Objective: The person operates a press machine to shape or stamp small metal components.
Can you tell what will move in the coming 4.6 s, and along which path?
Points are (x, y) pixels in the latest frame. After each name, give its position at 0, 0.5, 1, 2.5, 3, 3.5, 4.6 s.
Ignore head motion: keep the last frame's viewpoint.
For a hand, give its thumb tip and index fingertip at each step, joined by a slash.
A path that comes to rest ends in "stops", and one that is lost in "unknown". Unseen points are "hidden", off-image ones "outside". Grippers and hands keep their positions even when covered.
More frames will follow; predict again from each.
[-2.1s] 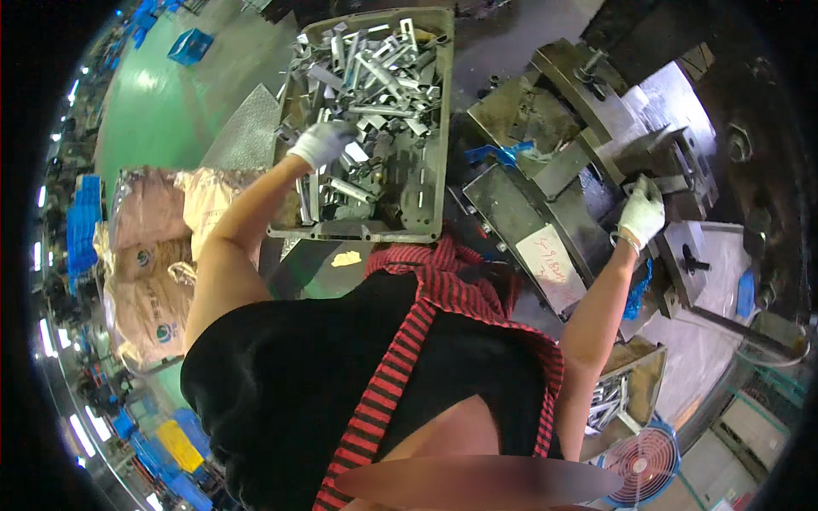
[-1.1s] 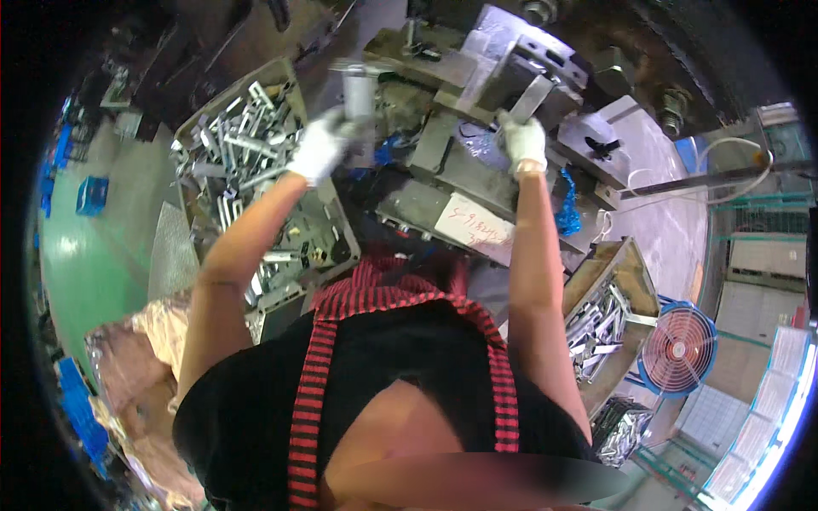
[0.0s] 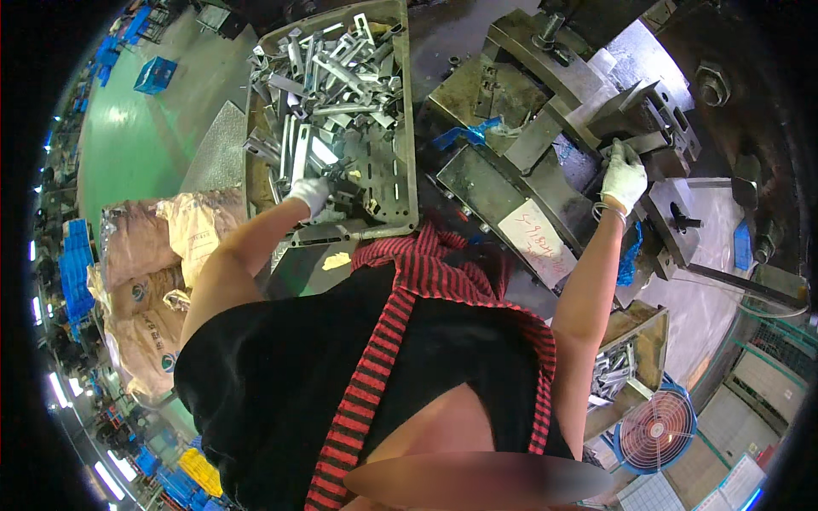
metal bracket: (302, 153) (301, 159) (500, 134) (636, 146) (632, 149) (672, 220) hidden
metal bracket: hidden hidden hidden hidden (330, 150) (583, 129) (640, 148)
left hand: (322, 192)/(325, 186) (332, 199)/(329, 188) (492, 105)/(498, 109) (306, 164)/(306, 162) (314, 145)/(313, 136) (565, 135)/(560, 130) (281, 199)/(285, 194)
right hand: (614, 142)/(617, 145) (614, 145)/(618, 148) (602, 150)/(611, 156) (621, 141)/(629, 153) (624, 156)/(631, 161) (643, 208)/(638, 210) (616, 139)/(617, 145)

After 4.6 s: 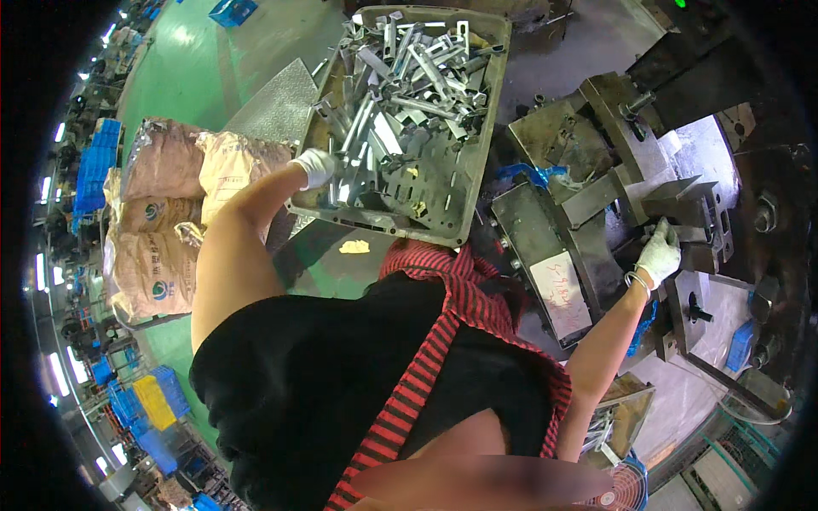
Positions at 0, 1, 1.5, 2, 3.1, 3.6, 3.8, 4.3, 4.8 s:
metal bracket: (334, 176) (564, 163) (681, 228) (679, 230) (673, 231) (679, 232) (681, 234) (675, 234) (673, 232)
metal bracket: hidden hidden hidden hidden hidden hidden hidden (377, 165) (545, 181)
left hand: (330, 172)/(335, 168) (569, 166)/(569, 163) (671, 230)/(668, 216) (652, 231)/(659, 215) (652, 237)/(651, 224) (443, 137)/(447, 128) (353, 154)/(356, 152) (369, 173)/(371, 168) (566, 151)/(572, 165)
right hand: (662, 220)/(660, 225) (648, 218)/(650, 226) (665, 346)/(666, 335) (682, 238)/(667, 238) (648, 249)/(640, 257) (658, 228)/(660, 223) (662, 219)/(662, 224) (657, 219)/(665, 227) (649, 227)/(647, 234)

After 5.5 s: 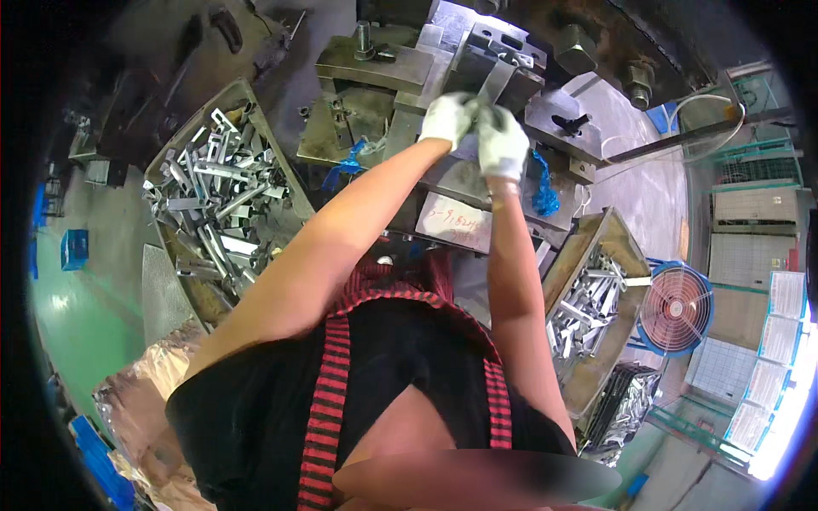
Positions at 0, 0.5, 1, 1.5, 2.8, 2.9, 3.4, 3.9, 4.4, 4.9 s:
metal bracket: (492, 87) (491, 91) (492, 86) (490, 88) (494, 101) (495, 98) (502, 98) (607, 285) hidden hidden
metal bracket: hidden hidden hidden hidden hidden hidden (278, 199) (479, 108) (489, 87) (497, 87)
left hand: (484, 98)/(474, 98) (323, 194)/(327, 186) (483, 99)/(478, 93) (481, 102)/(476, 98) (261, 244)/(257, 241) (290, 229)/(285, 226) (249, 196)/(258, 191) (484, 115)/(476, 111) (424, 158)/(425, 147) (262, 254)/(254, 248)
right hand: (483, 118)/(489, 111) (486, 101)/(496, 102) (488, 109)/(494, 105) (487, 113)/(493, 118) (495, 103)/(500, 100) (497, 106)/(505, 100) (477, 109)/(479, 116) (603, 254)/(596, 250) (473, 106)/(481, 106) (474, 94)/(478, 94)

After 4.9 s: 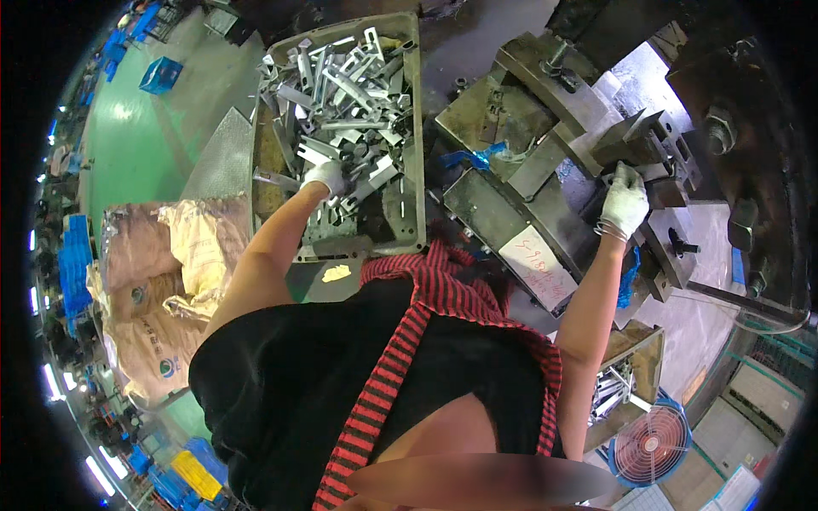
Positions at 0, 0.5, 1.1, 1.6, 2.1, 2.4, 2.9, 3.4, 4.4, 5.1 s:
metal bracket: hidden (324, 105) (576, 138) (634, 171) (637, 174) (642, 169) (643, 172) (641, 172) (652, 370) hidden
metal bracket: hidden hidden hidden hidden hidden hidden hidden (356, 158) (637, 176) (640, 167)
left hand: (346, 183)/(340, 173) (345, 119)/(348, 111) (555, 172)/(563, 155) (627, 182)/(623, 173) (616, 183)/(618, 171) (582, 197)/(585, 172) (362, 180)/(357, 175) (364, 171)/(361, 178) (631, 185)/(623, 172) (558, 170)/(560, 161)
right hand: (621, 166)/(622, 167) (618, 165)/(624, 167) (605, 182)/(611, 187) (643, 300)/(643, 293) (610, 207)/(616, 204) (615, 176)/(617, 175) (621, 166)/(622, 167) (619, 167)/(621, 170) (662, 333)/(658, 320) (620, 159)/(618, 164)

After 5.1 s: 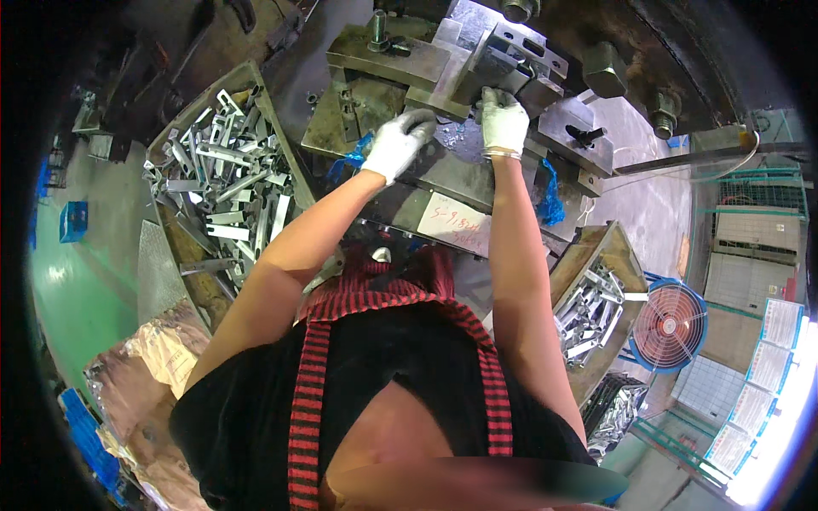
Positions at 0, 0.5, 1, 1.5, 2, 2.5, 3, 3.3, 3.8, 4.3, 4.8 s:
metal bracket: (509, 87) (513, 90) (509, 90) (500, 95) (623, 261) hidden hidden hidden hidden hidden hidden
metal bracket: hidden hidden (265, 223) (342, 125) (503, 95) (502, 88) (485, 86) (482, 85) (497, 94) hidden hidden
metal bracket: hidden hidden hidden hidden hidden hidden hidden hidden (399, 104) (499, 95) (513, 93)
left hand: (427, 131)/(428, 122) (263, 243)/(256, 234) (268, 218)/(274, 224) (345, 139)/(346, 140) (501, 104)/(490, 97) (292, 179)/(281, 175) (283, 214)/(288, 217) (251, 182)/(253, 177) (397, 132)/(399, 126) (488, 115)/(480, 100) (268, 216)/(264, 204)
right hand: (485, 90)/(487, 96) (488, 98)/(488, 96) (485, 97)/(490, 97) (475, 107)/(489, 109) (604, 204)/(607, 195) (473, 96)/(480, 98) (464, 100)/(467, 106) (458, 98)/(468, 101) (474, 111)/(488, 119) (575, 198)/(575, 192) (487, 100)/(492, 101)

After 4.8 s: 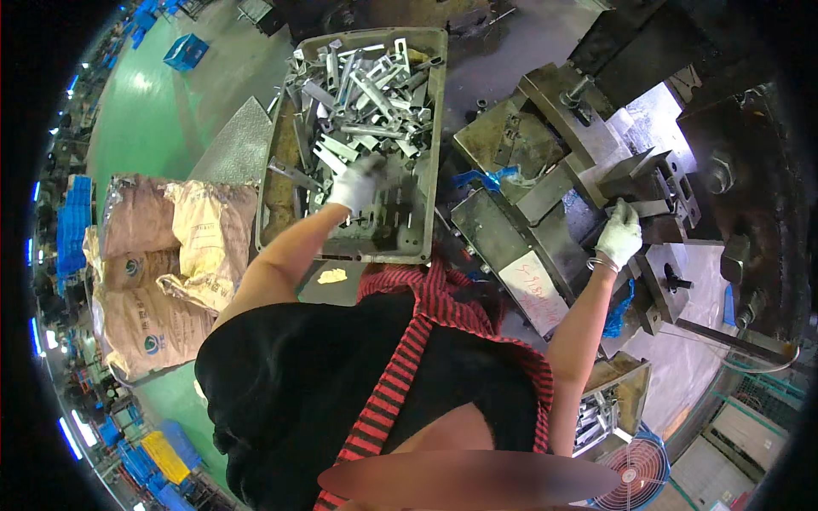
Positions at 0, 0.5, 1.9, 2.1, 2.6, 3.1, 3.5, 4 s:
metal bracket: (294, 175) (295, 176) (646, 208) (644, 209) (643, 209) (640, 211) (668, 272) hidden
metal bracket: hidden hidden hidden hidden hidden (374, 149) (599, 194) (634, 205)
left hand: (380, 173)/(383, 160) (333, 170)/(335, 161) (506, 199)/(512, 180) (374, 144)/(372, 136) (341, 160)/(344, 150) (391, 131)/(399, 136) (598, 220)/(595, 200) (602, 219)/(603, 199)
right hand: (621, 202)/(623, 204) (615, 203)/(622, 209) (617, 204)/(622, 209) (620, 203)/(624, 207) (619, 204)/(623, 210) (614, 211)/(621, 214) (635, 247)/(634, 249) (622, 254)/(628, 253)

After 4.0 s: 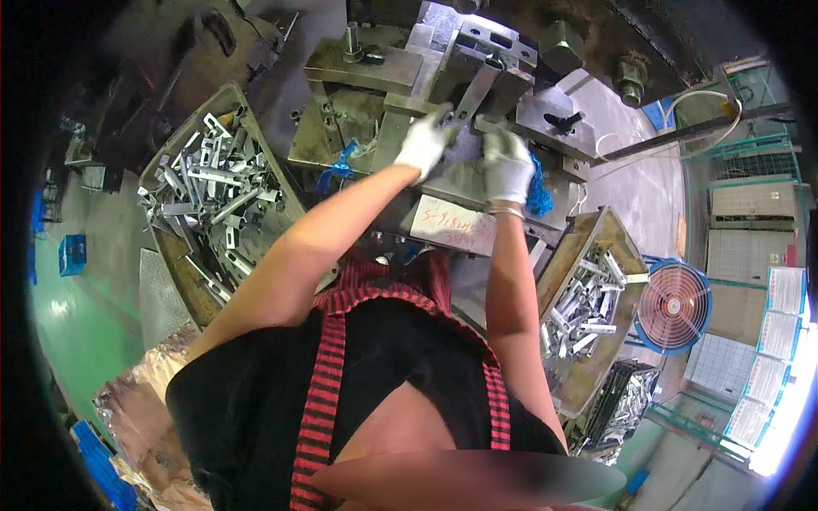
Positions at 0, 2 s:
left hand: (456, 125)/(446, 109) (475, 105)/(466, 97)
right hand: (495, 138)/(502, 134) (551, 181)/(548, 173)

